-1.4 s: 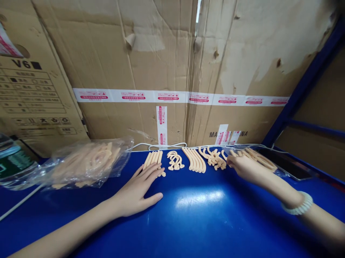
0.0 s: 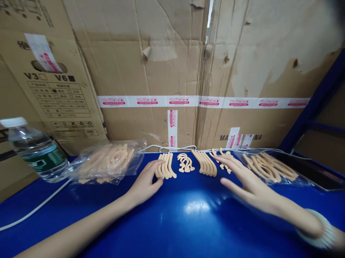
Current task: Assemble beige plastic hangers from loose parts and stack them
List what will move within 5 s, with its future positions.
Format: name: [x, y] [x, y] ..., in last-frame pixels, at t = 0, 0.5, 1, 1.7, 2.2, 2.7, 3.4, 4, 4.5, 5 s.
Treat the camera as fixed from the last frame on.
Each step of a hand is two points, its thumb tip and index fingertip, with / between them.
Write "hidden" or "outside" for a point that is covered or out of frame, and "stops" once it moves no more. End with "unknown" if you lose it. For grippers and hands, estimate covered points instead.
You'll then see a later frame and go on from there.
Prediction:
beige plastic hanger arm: [158, 164] [158, 164] [158, 164] [158, 164] [158, 164] [158, 164] [154, 178] [184, 189] [169, 191] [169, 196]
beige plastic hanger hook: hidden hidden hidden hidden hidden [180, 157] [197, 174] [204, 170] [199, 177] [198, 179]
left hand: [162, 176]/[166, 163] [156, 177]/[164, 165] [156, 177]/[164, 165] [154, 180]/[161, 177] [155, 180]/[162, 177] [156, 179]/[162, 175] [154, 179]/[160, 182] [188, 202]/[181, 195] [185, 198]/[177, 196] [186, 201]/[177, 203]

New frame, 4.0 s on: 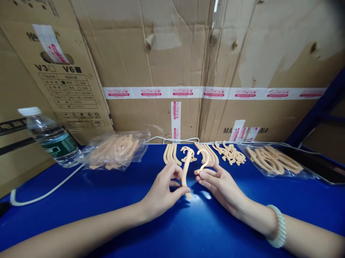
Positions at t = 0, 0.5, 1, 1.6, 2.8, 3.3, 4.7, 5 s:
beige plastic hanger arm: [185, 174] [170, 174] [171, 178] [171, 175] [171, 168] [171, 168] stops
beige plastic hanger hook: [205, 158] [200, 164] [199, 167] [199, 168] [189, 164] [187, 164] [184, 172] [185, 177]
beige plastic hanger arm: hidden hidden hidden hidden [200, 150] [203, 164] [200, 156] [207, 166]
left hand: [189, 186]/[182, 180] [187, 183]/[179, 181] [187, 185]/[179, 187] [190, 186]/[180, 185] [192, 183]/[181, 177] [192, 184]/[182, 177] [191, 189]/[183, 179] [190, 189]/[183, 180]
right hand: [199, 172]/[204, 167] [194, 179]/[193, 181] [193, 181]/[195, 183] [190, 183]/[194, 184] [205, 162]/[200, 164] [208, 161]/[203, 160] [199, 172]/[198, 168] [195, 185]/[195, 182]

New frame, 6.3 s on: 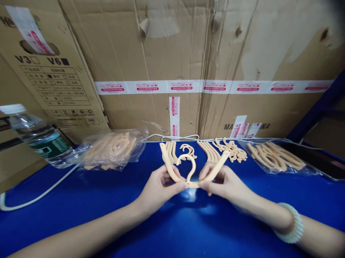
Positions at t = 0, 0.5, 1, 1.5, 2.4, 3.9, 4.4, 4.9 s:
beige plastic hanger arm: [170, 171] [168, 177] [181, 185] [177, 174] [178, 171] stops
beige plastic hanger hook: [192, 164] [193, 165] [194, 161] [193, 155] stops
beige plastic hanger arm: [215, 171] [206, 188] [213, 177] [211, 170] [213, 170] [212, 167] stops
left hand: [187, 185]/[178, 176] [167, 161]/[163, 161] [176, 185]/[178, 191] [172, 179]/[178, 177] [165, 169]/[164, 172] [155, 161]/[164, 162] [152, 163]/[165, 163] [158, 161]/[168, 160]
right hand: [198, 185]/[204, 182] [224, 182]/[221, 187] [234, 177]/[230, 182] [230, 169]/[226, 175] [233, 169]/[232, 173] [232, 169]/[232, 169] stops

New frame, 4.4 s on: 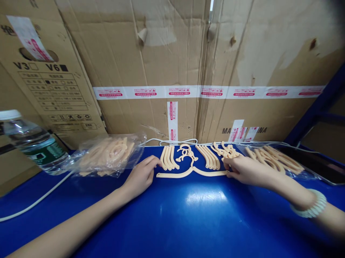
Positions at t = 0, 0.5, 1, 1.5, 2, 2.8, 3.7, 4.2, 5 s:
beige plastic hanger arm: [162, 158] [162, 158] [162, 158] [162, 158] [161, 158] [166, 153] [171, 187] [172, 197] [170, 196]
beige plastic hanger hook: hidden hidden hidden hidden [181, 151] [198, 150] [208, 172] [202, 176] [206, 178]
left hand: [150, 169]/[163, 168] [156, 166]/[166, 166] [157, 166]/[167, 164] [157, 167]/[168, 164] [158, 168]/[166, 167] [164, 168]/[173, 171] [188, 199]/[181, 191] [190, 203]/[181, 208] [193, 207]/[182, 205]
right hand: [230, 172]/[230, 173] [230, 172]/[229, 172] [228, 156]/[231, 158] [199, 160]/[193, 160] [181, 159]/[178, 161] [203, 150]/[201, 150] [198, 188]/[197, 186] [196, 197]/[197, 197] [192, 204]/[198, 199]

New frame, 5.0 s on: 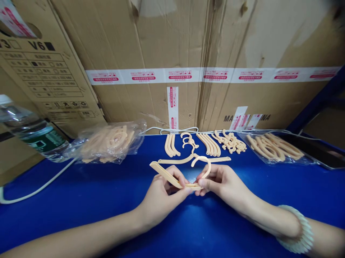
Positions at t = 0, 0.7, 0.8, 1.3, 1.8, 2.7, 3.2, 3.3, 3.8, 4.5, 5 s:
beige plastic hanger arm: [171, 179] [175, 173] [174, 172] [169, 169] [169, 169] [167, 166] [169, 168] [170, 168] [168, 167] [156, 157] [178, 168]
beige plastic hanger hook: [206, 163] [201, 169] [201, 169] [195, 159] [195, 159] [184, 166] [182, 170] [183, 170] [189, 164] [181, 144] [192, 149]
beige plastic hanger arm: [206, 143] [206, 143] [206, 143] [206, 143] [209, 143] [209, 152] [210, 160] [210, 160] [213, 171] [202, 163] [211, 165]
left hand: [193, 189]/[183, 187] [198, 191]/[186, 182] [198, 190]/[184, 182] [192, 182]/[178, 171] [192, 181]/[178, 173] [192, 180]/[178, 171] [195, 185]/[179, 174] [194, 184]/[179, 173] [192, 180]/[174, 172] [178, 161]/[165, 159] [168, 160]/[164, 162]
right hand: [193, 186]/[198, 182] [190, 188]/[194, 189] [189, 189]/[193, 190] [207, 152]/[203, 149] [210, 142]/[206, 143] [198, 174]/[199, 168] [195, 182]/[196, 175] [195, 183]/[196, 176] [192, 189]/[194, 181] [209, 162]/[210, 159] [224, 164]/[225, 163]

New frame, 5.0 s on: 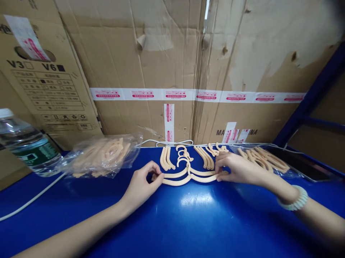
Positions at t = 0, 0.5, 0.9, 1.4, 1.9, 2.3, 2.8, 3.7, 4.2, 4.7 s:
left hand: [164, 174]/[160, 176] [167, 181]/[171, 176] [165, 180]/[169, 177] [166, 178]/[168, 176] [163, 172]/[166, 174] [162, 171]/[166, 173] [162, 171]/[165, 173] [158, 168]/[165, 165] stops
right hand: [217, 178]/[219, 177] [217, 178]/[216, 174] [216, 179]/[216, 176] [211, 166]/[220, 173] [229, 154]/[232, 162] [238, 147]/[233, 154] [251, 140]/[240, 140] [245, 139]/[249, 137] stops

